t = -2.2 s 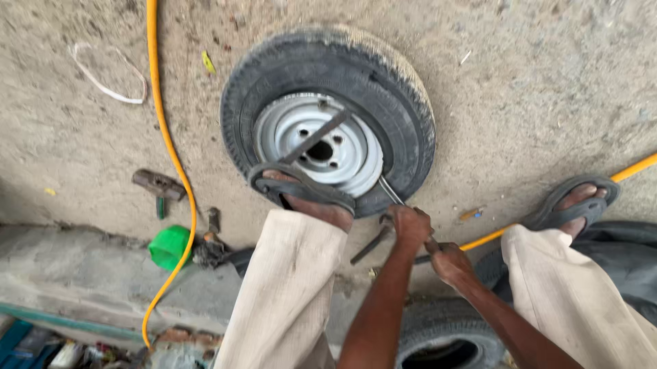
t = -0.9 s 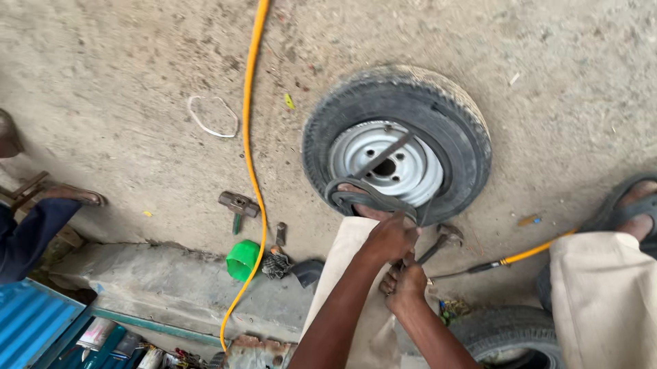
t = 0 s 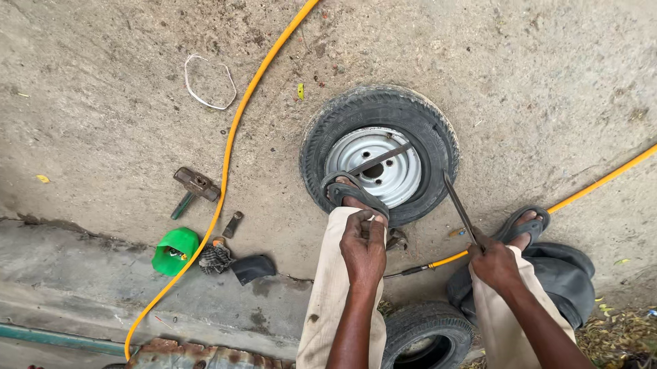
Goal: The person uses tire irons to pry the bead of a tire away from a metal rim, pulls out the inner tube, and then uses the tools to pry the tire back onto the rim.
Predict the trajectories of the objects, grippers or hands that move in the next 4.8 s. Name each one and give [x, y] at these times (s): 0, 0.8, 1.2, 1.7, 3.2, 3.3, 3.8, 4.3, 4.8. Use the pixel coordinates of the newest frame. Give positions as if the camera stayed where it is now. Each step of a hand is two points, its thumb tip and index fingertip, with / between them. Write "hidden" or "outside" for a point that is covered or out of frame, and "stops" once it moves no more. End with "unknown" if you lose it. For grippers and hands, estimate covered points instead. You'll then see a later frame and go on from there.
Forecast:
black tire on silver metal rim: [378, 157] [378, 157] [378, 157] [378, 157] [372, 151] [377, 151] [372, 163] [368, 165] [393, 166]
long shiny steel tire iron: [464, 217] [456, 204] [503, 279] outside [400, 237] [404, 233] [399, 229] [401, 229] [410, 233]
left hand: [378, 221]/[374, 217] [396, 258]/[387, 247] outside outside [378, 218]/[370, 181] [381, 217]/[374, 181] [388, 232]/[378, 184] [384, 227]/[375, 180] [399, 206]/[395, 170]
right hand: [473, 247]/[476, 229] [460, 225]/[463, 209] [515, 305]/[513, 300] outside [406, 263]/[408, 261] [410, 258]/[409, 257] [410, 252]/[407, 250] [409, 251]/[406, 258] [413, 260]/[410, 256]

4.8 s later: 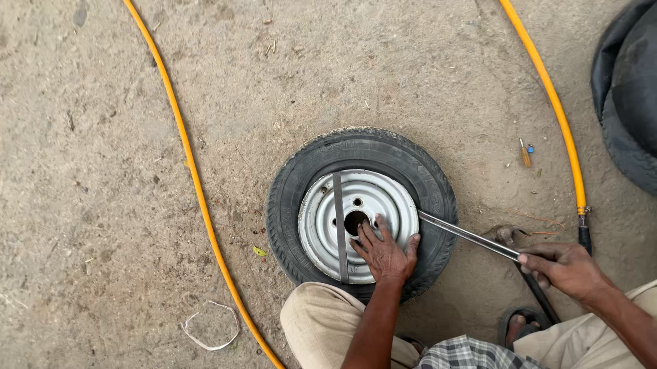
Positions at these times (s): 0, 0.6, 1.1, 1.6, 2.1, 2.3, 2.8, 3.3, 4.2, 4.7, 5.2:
black tire on silver metal rim: [360, 215] [357, 209] [366, 209] [364, 206] [347, 206] [344, 209] [336, 226] [336, 226] [333, 226] [347, 202] [352, 201]
long shiny steel tire iron: [480, 241] [467, 246] [416, 249] [363, 232] [385, 187] [470, 225] [480, 252] [445, 264] [452, 291] [372, 235] [336, 225]
left hand: [417, 233]/[377, 215] [406, 225]/[376, 205] [405, 225]/[376, 209] [398, 222]/[364, 211] [389, 222]/[353, 208] [386, 221]/[349, 207] [392, 216]/[359, 201] [464, 260]/[446, 257] [371, 223]/[359, 213] [369, 214]/[353, 201] [367, 213]/[354, 204]
right hand: [521, 259]/[520, 259] [486, 274]/[474, 258] [388, 266]/[384, 267] [294, 248]/[298, 251] [381, 186]/[366, 175] [519, 195]/[501, 192] [533, 267]/[528, 253] [476, 283]/[483, 300] [475, 321]/[464, 297] [351, 230]/[346, 229] [263, 250]/[272, 240]

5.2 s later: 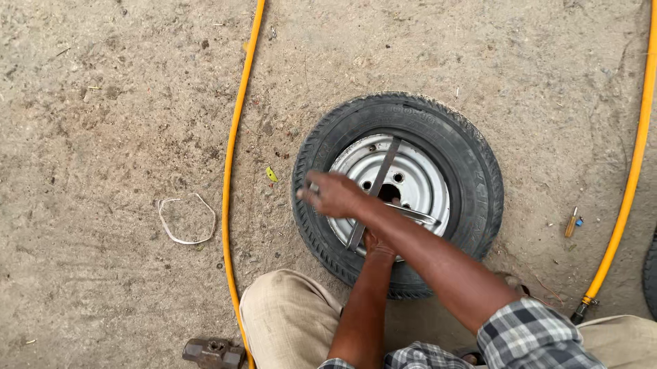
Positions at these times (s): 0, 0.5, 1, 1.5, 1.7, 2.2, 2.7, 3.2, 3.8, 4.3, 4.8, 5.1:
black tire on silver metal rim: [396, 194] [376, 192] [365, 183] [352, 193] [368, 193] [368, 193] [383, 189] [389, 194] [396, 192] [396, 181] [395, 183] [389, 182]
long shiny steel tire iron: [380, 206] [489, 280] [436, 294] [514, 266] [488, 277] [506, 273] [561, 246] [614, 203] [564, 201] [555, 172] [553, 186] [544, 183]
dark flat tire iron with looped end: [375, 191] [375, 191] [375, 191] [375, 191] [351, 215] [435, 203] [581, 74] stops
left hand: [402, 214]/[394, 199] [395, 208]/[380, 203] [391, 217]/[365, 181] [383, 188]/[354, 178] [370, 210]/[329, 208] [436, 248]/[425, 240] [420, 197]/[387, 183] [478, 215]/[412, 180] [479, 212]/[410, 180] [474, 206]/[403, 178] [466, 214]/[409, 175] [430, 218]/[407, 179]
right hand: [298, 194]/[308, 190] [437, 234]/[460, 216] [423, 241]/[435, 254] [440, 206]/[454, 181] [429, 235]/[437, 200] [462, 238]/[464, 200] [565, 190]/[559, 182] outside outside/[628, 188] [622, 160]/[580, 174] outside/[623, 164] outside/[619, 174]

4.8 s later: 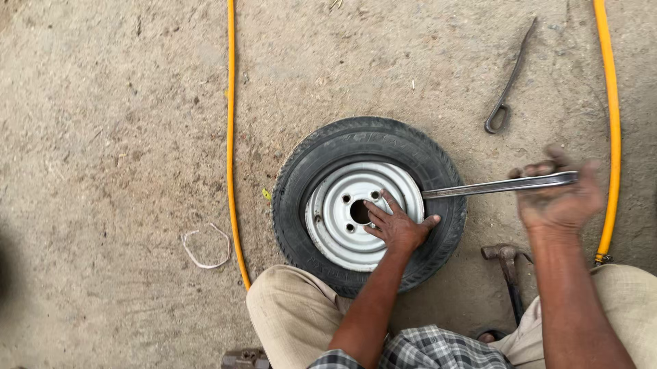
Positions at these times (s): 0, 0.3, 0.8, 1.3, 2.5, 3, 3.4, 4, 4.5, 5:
black tire on silver metal rim: [368, 207] [363, 207] [368, 197] [369, 213] [358, 214] [358, 214] [364, 213] [360, 200] [348, 207] [356, 202]
long shiny steel tire iron: [498, 187] [485, 189] [427, 204] [368, 233] [503, 227] [491, 245] [396, 219] [341, 229] [484, 226] [506, 222]
left hand: [438, 221]/[381, 195] [408, 231]/[381, 199] [406, 224]/[383, 192] [411, 232]/[368, 206] [507, 238]/[502, 201] [474, 248]/[484, 215] [387, 235]/[364, 209] [376, 226]/[360, 216] [377, 222]/[353, 204] [393, 232]/[362, 207]
right hand: [594, 163]/[550, 157] [582, 167]/[543, 170] [406, 194]/[417, 213] [300, 258]/[321, 266] [604, 215]/[591, 211] [562, 250]/[555, 244] [380, 204]/[374, 200] [294, 258]/[270, 251] [594, 183]/[552, 192] [645, 202]/[593, 211]

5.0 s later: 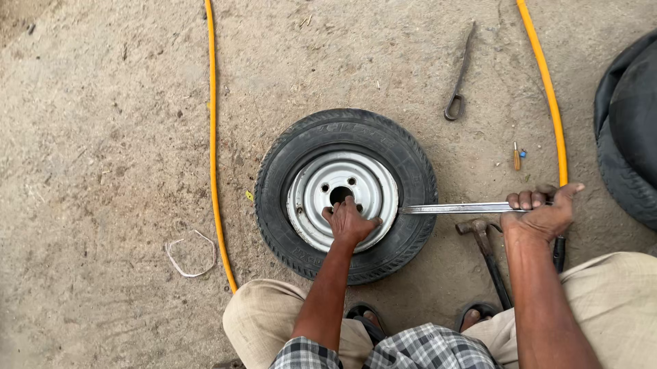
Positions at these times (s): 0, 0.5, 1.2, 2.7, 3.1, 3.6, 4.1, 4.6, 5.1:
black tire on silver metal rim: [345, 196] [369, 200] [369, 200] [370, 209] [362, 206] [353, 207] [353, 207] [366, 202] [374, 221]
long shiny steel tire iron: [477, 208] [501, 189] [499, 188] [360, 205] [485, 194] [486, 224] [485, 222] [450, 199] [362, 213]
left hand: [379, 223]/[351, 202] [426, 192]/[395, 173] [492, 202]/[483, 174] [383, 212]/[376, 211] [376, 208]/[370, 212] [486, 238]/[482, 201] [465, 227]/[469, 194] [375, 206]/[357, 198] [378, 235]/[354, 223]
right hand: [586, 182]/[547, 193] [613, 165]/[572, 173] [595, 164]/[564, 173] [316, 218]/[314, 214] [562, 156]/[526, 166] [580, 206]/[550, 212] [565, 209]/[542, 219] [464, 178]/[451, 202] [316, 197]/[325, 197]

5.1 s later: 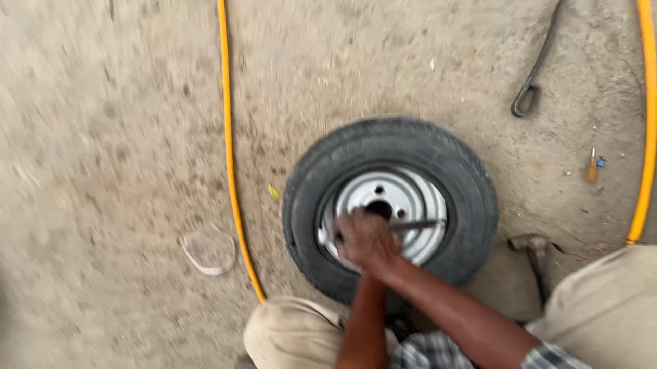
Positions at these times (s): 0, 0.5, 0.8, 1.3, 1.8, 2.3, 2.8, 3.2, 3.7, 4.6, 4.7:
black tire on silver metal rim: [388, 213] [386, 213] [386, 203] [386, 195] [366, 186] [372, 204] [372, 204] [372, 204] [372, 204] [379, 213] [376, 213]
long shiny steel tire iron: [385, 228] [376, 235] [368, 194] [557, 212] [486, 244] [540, 255] [508, 271] [492, 275] [472, 300] [399, 183] [412, 201]
left hand: [394, 233]/[367, 218] [401, 225]/[372, 204] [403, 219]/[371, 196] [394, 202]/[386, 206] [374, 181]/[372, 184] [526, 262]/[513, 241] [502, 278]/[500, 260] [483, 280]/[518, 250] [463, 263]/[463, 236] [350, 193]/[316, 156] [351, 192]/[317, 155]
right hand: [330, 205]/[339, 204] [323, 239]/[318, 219] [311, 194]/[305, 178] [605, 146]/[579, 155] [487, 184]/[477, 196] [640, 235]/[588, 226] [544, 290]/[556, 309] [521, 290]/[530, 311] [488, 334]/[483, 308] [371, 136]/[371, 141] [403, 154]/[406, 160]

